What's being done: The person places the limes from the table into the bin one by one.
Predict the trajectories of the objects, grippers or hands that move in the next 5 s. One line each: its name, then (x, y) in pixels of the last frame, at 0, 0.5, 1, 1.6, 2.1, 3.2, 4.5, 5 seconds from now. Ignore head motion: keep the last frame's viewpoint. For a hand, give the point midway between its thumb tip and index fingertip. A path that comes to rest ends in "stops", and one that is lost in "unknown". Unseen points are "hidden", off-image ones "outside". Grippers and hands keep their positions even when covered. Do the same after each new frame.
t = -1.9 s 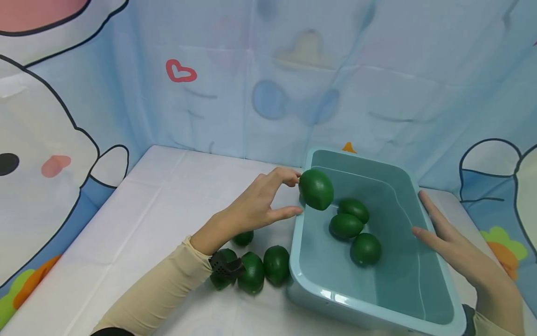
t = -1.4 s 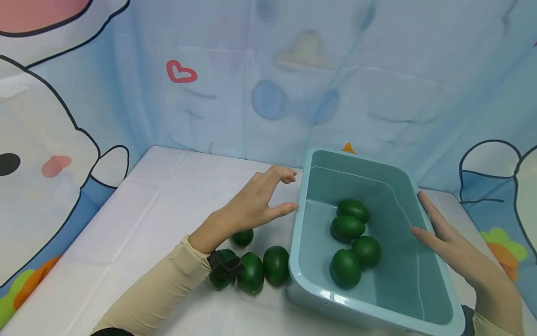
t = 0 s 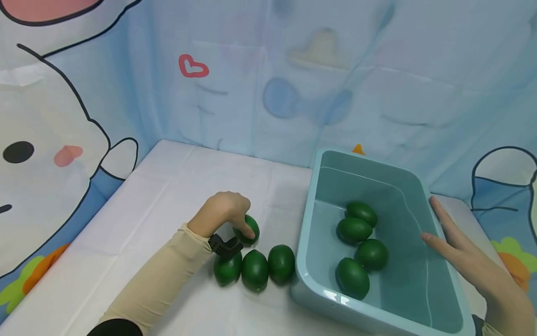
green lime: (248, 230) (252, 222) (259, 214) (262, 214) (262, 214) (267, 187) (282, 170) (293, 177)
left hand: (264, 226) (272, 216) (278, 213) (280, 214) (280, 212) (285, 184) (294, 173) (304, 180)

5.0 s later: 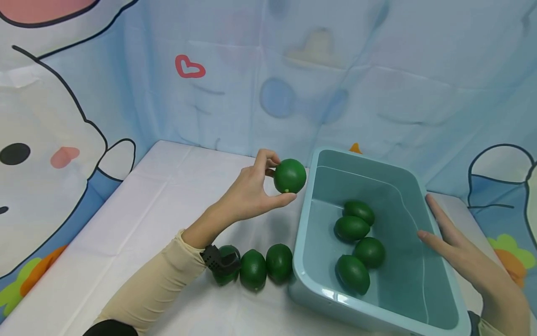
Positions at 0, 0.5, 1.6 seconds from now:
green lime: (289, 176) (298, 187) (308, 199)
left hand: (301, 180) (308, 189) (313, 203)

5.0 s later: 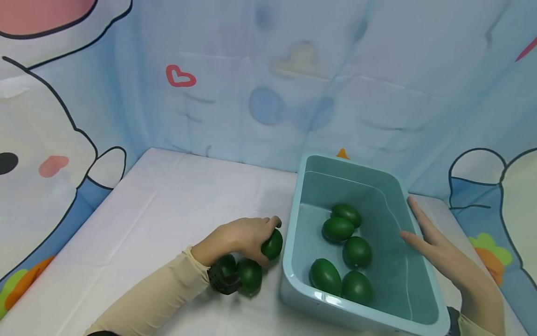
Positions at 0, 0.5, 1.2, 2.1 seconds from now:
green lime: (271, 245) (274, 212) (272, 190) (284, 191)
left hand: (289, 241) (291, 212) (289, 190) (300, 191)

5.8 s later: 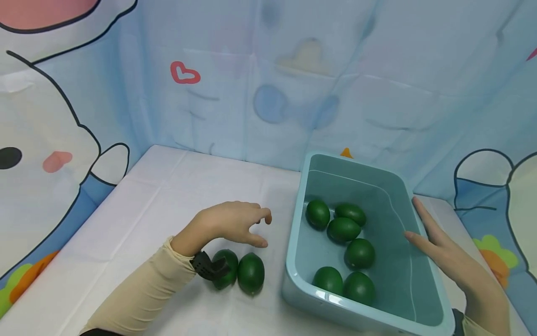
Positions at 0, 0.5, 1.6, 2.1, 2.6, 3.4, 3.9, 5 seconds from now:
green lime: (251, 273) (251, 275) (253, 274) (262, 260) (263, 257) (262, 252) (259, 239) (260, 216)
left hand: (282, 233) (277, 255) (272, 271) (279, 257) (283, 257) (279, 252) (277, 239) (279, 216)

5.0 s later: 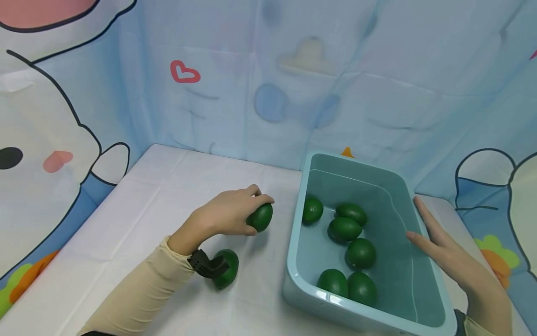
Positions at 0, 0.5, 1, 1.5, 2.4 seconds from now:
green lime: (260, 216) (266, 197) (269, 189) (275, 184) (288, 193)
left hand: (280, 216) (286, 197) (288, 188) (288, 188) (297, 200)

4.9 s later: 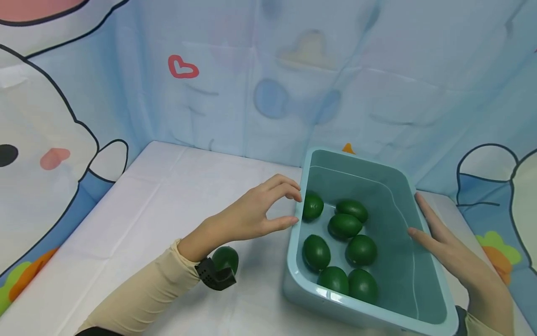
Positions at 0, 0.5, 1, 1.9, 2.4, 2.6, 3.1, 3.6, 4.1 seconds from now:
green lime: (224, 265) (224, 265) (224, 265) (224, 265) (223, 267) (222, 267) (237, 241) (250, 229) (255, 237)
left hand: (312, 210) (302, 204) (280, 223) (258, 251) (257, 257) (256, 257) (272, 231) (274, 230) (275, 236)

